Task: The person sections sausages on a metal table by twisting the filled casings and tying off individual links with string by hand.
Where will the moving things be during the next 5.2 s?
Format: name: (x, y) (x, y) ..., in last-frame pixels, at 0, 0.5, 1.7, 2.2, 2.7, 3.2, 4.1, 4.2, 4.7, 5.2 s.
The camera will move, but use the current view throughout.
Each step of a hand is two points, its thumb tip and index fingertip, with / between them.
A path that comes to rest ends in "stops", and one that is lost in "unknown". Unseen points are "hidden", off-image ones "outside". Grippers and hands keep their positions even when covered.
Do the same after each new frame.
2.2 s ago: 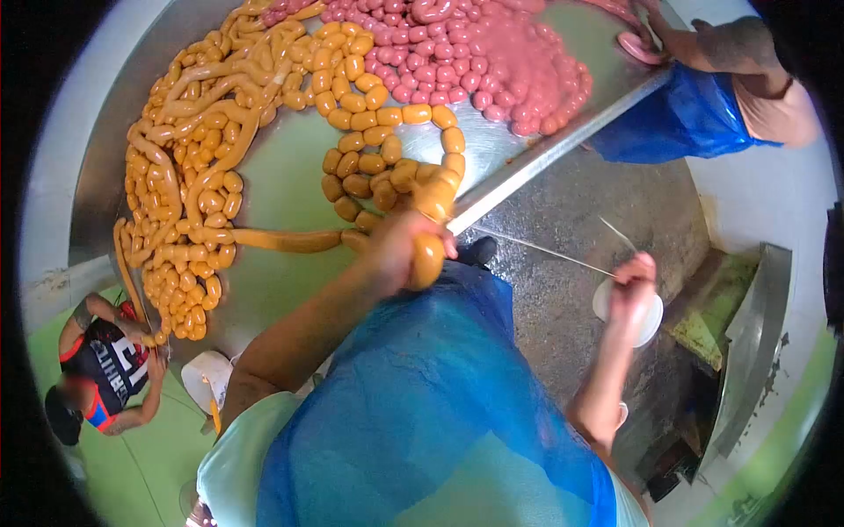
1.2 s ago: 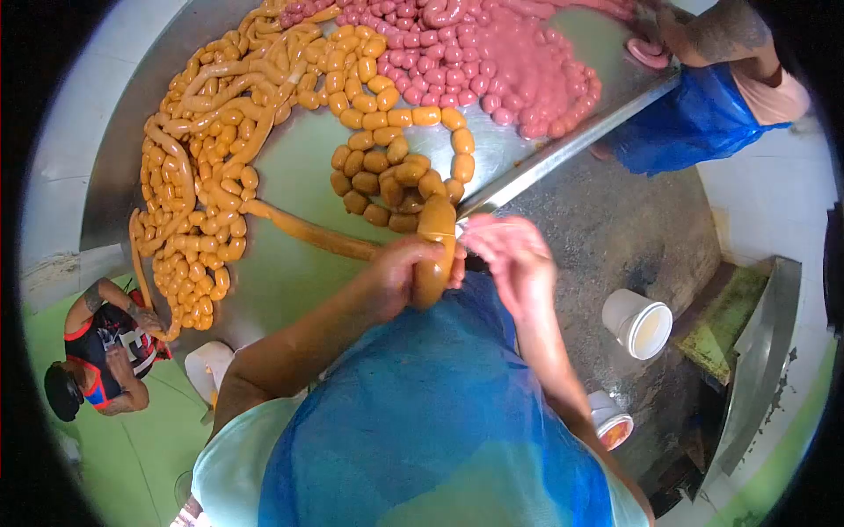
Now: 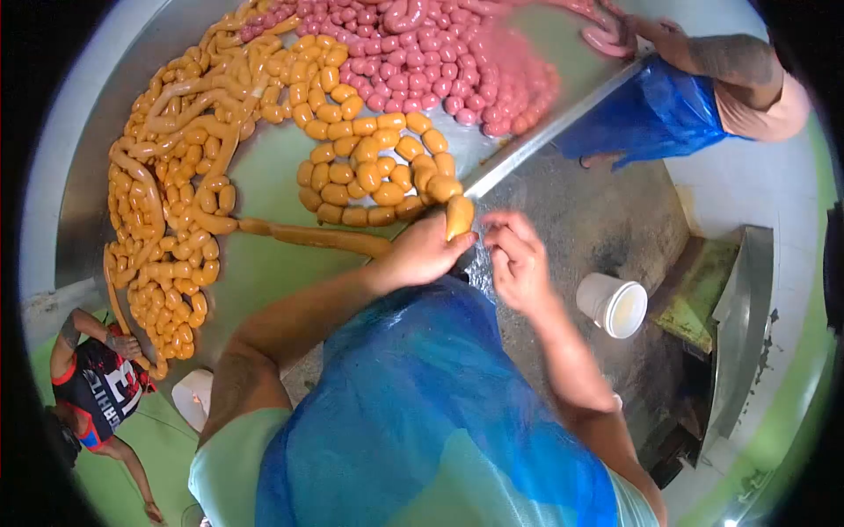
long orange sausage, partly tied into links: (448, 211) (405, 220) (445, 210) (414, 202) (380, 204) (360, 191) stops
white tying string: (483, 227) (512, 231) (456, 219) (497, 228) (541, 163) (464, 199) (480, 195) (470, 210) (413, 205) (370, 188)
white tying string: hidden hidden hidden hidden hidden hidden (319, 337) (325, 358) (314, 361) (263, 244)
left hand: (473, 237)/(463, 241) (414, 209)/(427, 229) (464, 228)/(462, 242) (432, 228)/(434, 243) (312, 304)/(307, 298) unknown
right hand: (515, 227)/(506, 217) (559, 215)/(554, 215) (464, 231)/(452, 219) (565, 221)/(563, 226) (577, 124)/(581, 134) (467, 184)/(473, 192) (495, 192)/(492, 190) (486, 202)/(480, 201) (428, 198)/(420, 192) (377, 202)/(364, 188)

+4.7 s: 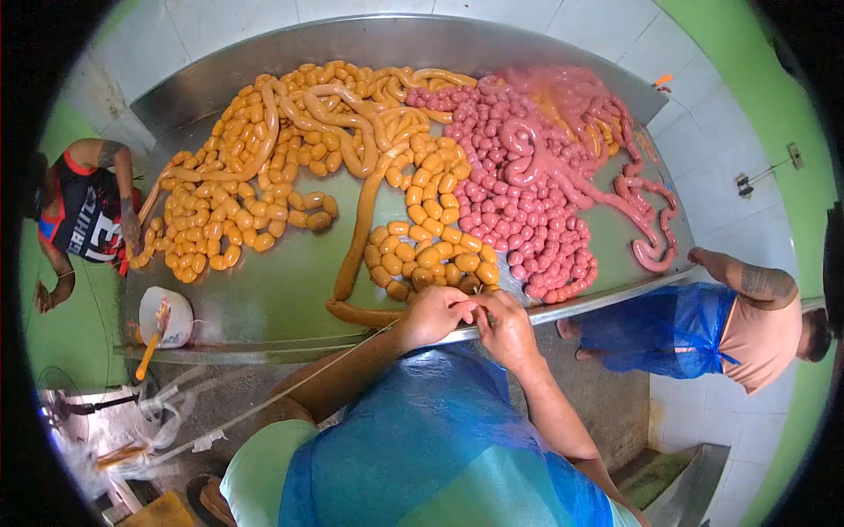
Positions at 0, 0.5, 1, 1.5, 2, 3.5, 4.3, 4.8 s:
long orange sausage, partly tied into links: (422, 266) (422, 266) (414, 276) (417, 298) (468, 329) (474, 343) (480, 342) (421, 294)
white tying string: (471, 307) (444, 280) hidden hidden hidden hidden hidden hidden
white tying string: (323, 365) (343, 260) (374, 351) (530, 410) (434, 284) (486, 304) (443, 297) (550, 408)
left hand: (470, 309)/(472, 312) (442, 235)/(444, 238) (351, 149)/(355, 145) (393, 295)/(393, 293) (475, 358)/(466, 358) (484, 348)/(486, 365) (491, 360)/(484, 366) (430, 294)/(430, 308)
right hand: (482, 309)/(480, 301) (443, 291)/(440, 277) (460, 375)/(451, 364) (604, 451)/(599, 444) (468, 358)/(463, 348) (474, 333)/(483, 301) (473, 359)/(472, 337) (667, 442)/(662, 445)

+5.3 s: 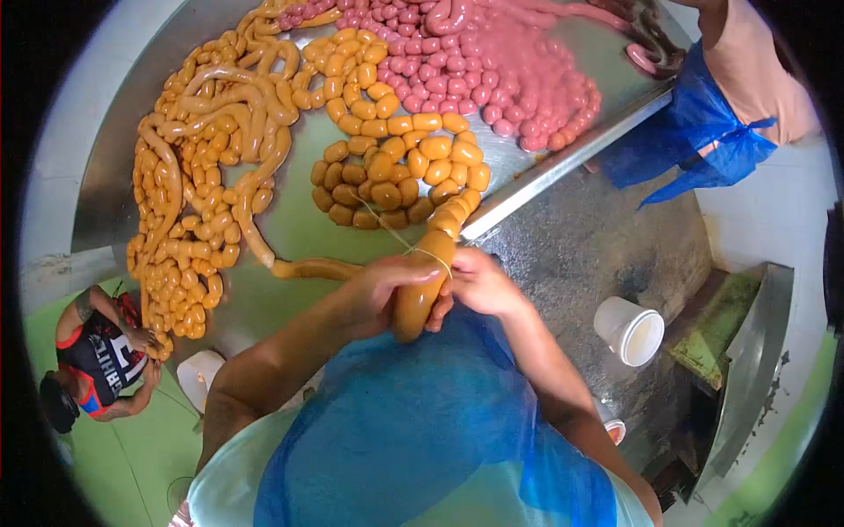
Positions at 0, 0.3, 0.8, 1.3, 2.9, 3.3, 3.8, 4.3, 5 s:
long orange sausage, partly tied into links: (433, 244) (417, 217) (431, 245) (470, 231) (477, 230) (448, 242) (482, 253) (460, 230) (462, 225)
white tying string: (415, 248) (611, 270) (416, 248) (539, 248) (555, 218) (513, 257) (435, 251) (597, 258) (563, 254)
left hand: (442, 271)/(453, 288) (425, 206)/(433, 235) (453, 272)/(457, 288) (491, 267)/(470, 261) (504, 266)/(482, 265) (451, 267)/(468, 274) (495, 274)/(497, 292) (462, 247)/(452, 264) (468, 214)/(469, 245)
right hand: (449, 278)/(431, 263) (744, 310)/(743, 306) (450, 279)/(431, 258) (591, 264)/(589, 248) (579, 270)/(566, 262) (582, 254)/(573, 254) (481, 276)/(467, 261) (680, 255)/(683, 243) (637, 258)/(636, 257)

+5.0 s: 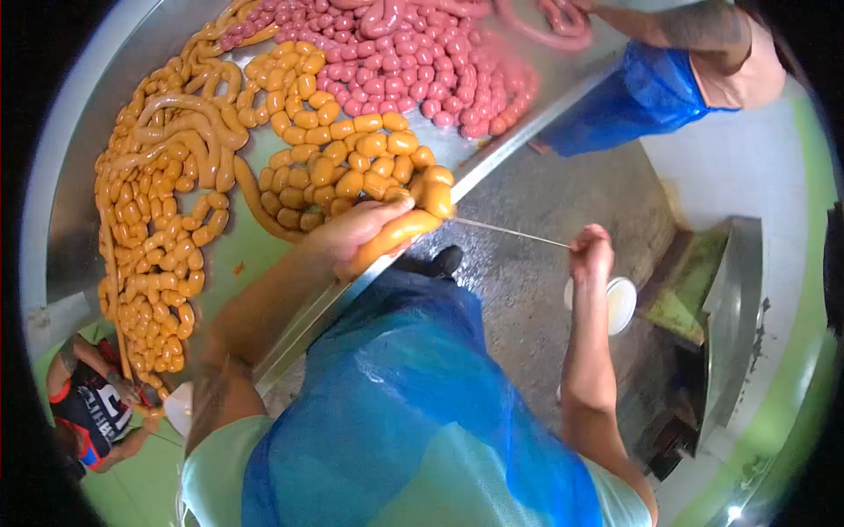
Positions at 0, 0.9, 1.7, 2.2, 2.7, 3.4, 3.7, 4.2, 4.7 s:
long orange sausage, partly tied into links: (409, 217) (440, 233) (455, 217) (441, 187) (419, 210) (334, 206) (345, 218) (369, 256) (369, 256)
white tying string: (517, 233) (452, 212) (465, 208) (529, 201) (449, 188) (444, 223) (462, 205) (473, 187) (454, 188)
left hand: (413, 205)/(418, 235) (455, 228)/(475, 241) (471, 216)/(476, 235) (470, 181)/(455, 207) (438, 205)/(450, 219) (241, 140)/(235, 143) (236, 174)/(234, 170) (207, 503)/(204, 497) (235, 169)/(211, 158)
right hand: (591, 227)/(590, 225) (449, 259)/(433, 256) (452, 225)/(441, 225) (579, 201)/(582, 193) (443, 215)/(431, 214) (498, 212)/(495, 215) (509, 171)/(506, 177) (491, 179)/(488, 189) (473, 197)/(472, 203)

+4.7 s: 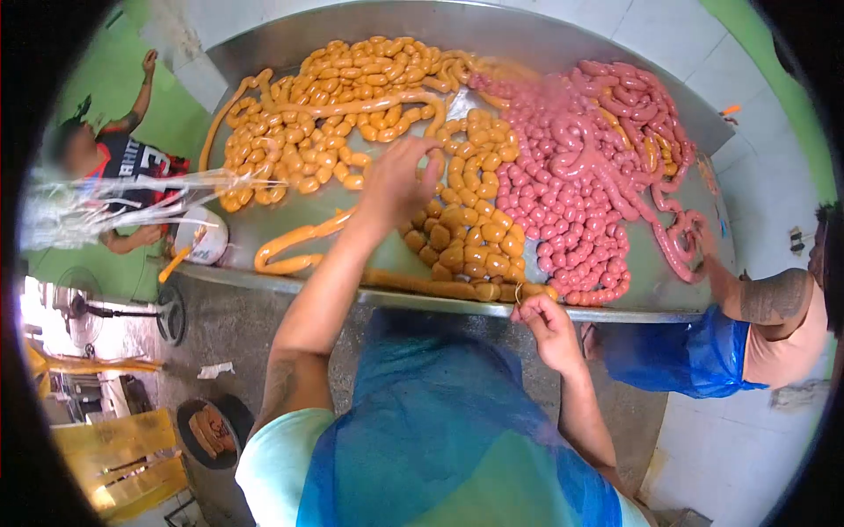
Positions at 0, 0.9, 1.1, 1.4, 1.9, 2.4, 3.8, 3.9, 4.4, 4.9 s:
long orange sausage, partly tied into links: (472, 257) (433, 208) (433, 205) (427, 203) (441, 216) (445, 222) (456, 247) stops
white tying string: (520, 296) hidden hidden hidden hidden hidden (513, 335) (511, 335) (498, 328) (492, 325)
bundle of white strings: (92, 208) (92, 208) (92, 208) (92, 208) (92, 208) (92, 208) (92, 208) (60, 274) hidden (40, 307)
left hand: (437, 165)/(433, 145) (412, 193)/(424, 184) (396, 176)/(404, 170) (372, 154)/(378, 146) (344, 137)/(350, 128) (314, 104)/(317, 84) unknown
right hand: (525, 311)/(521, 314) (449, 184)/(450, 183) (454, 181)/(458, 180) (443, 185)/(448, 180) (448, 193)/(452, 184) (414, 141)/(419, 139) (530, 352)/(531, 354) (526, 353)/(527, 353) (514, 341)/(514, 344) (500, 339)/(500, 340)

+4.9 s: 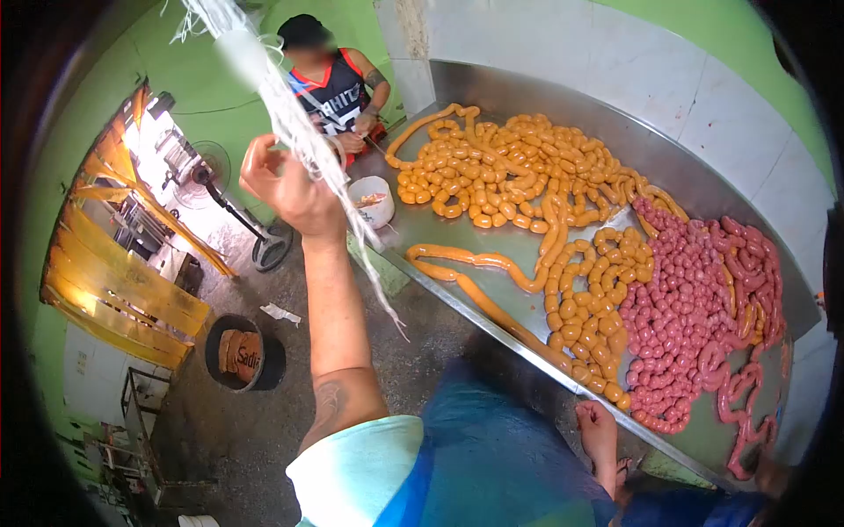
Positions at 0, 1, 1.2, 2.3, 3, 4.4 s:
white tying string: (580, 395) hidden hidden (583, 383) (589, 375) (591, 358)
white tying string: hidden hidden hidden (482, 307) (556, 302) (512, 319)
bundle of white strings: (283, 112) (240, 49) (219, 50) (497, 207) (497, 207) hidden
left hand: (321, 141)/(308, 127) (191, 33)/(197, 32) (183, 52)/(188, 52) (590, 371)/(586, 369) (576, 308)/(573, 300) (586, 360)/(581, 366)
right hand: (580, 409)/(579, 411) (577, 424)/(579, 424) (585, 409)/(588, 408) (602, 383)/(595, 382) (593, 392)/(585, 391) (587, 367)/(589, 364)

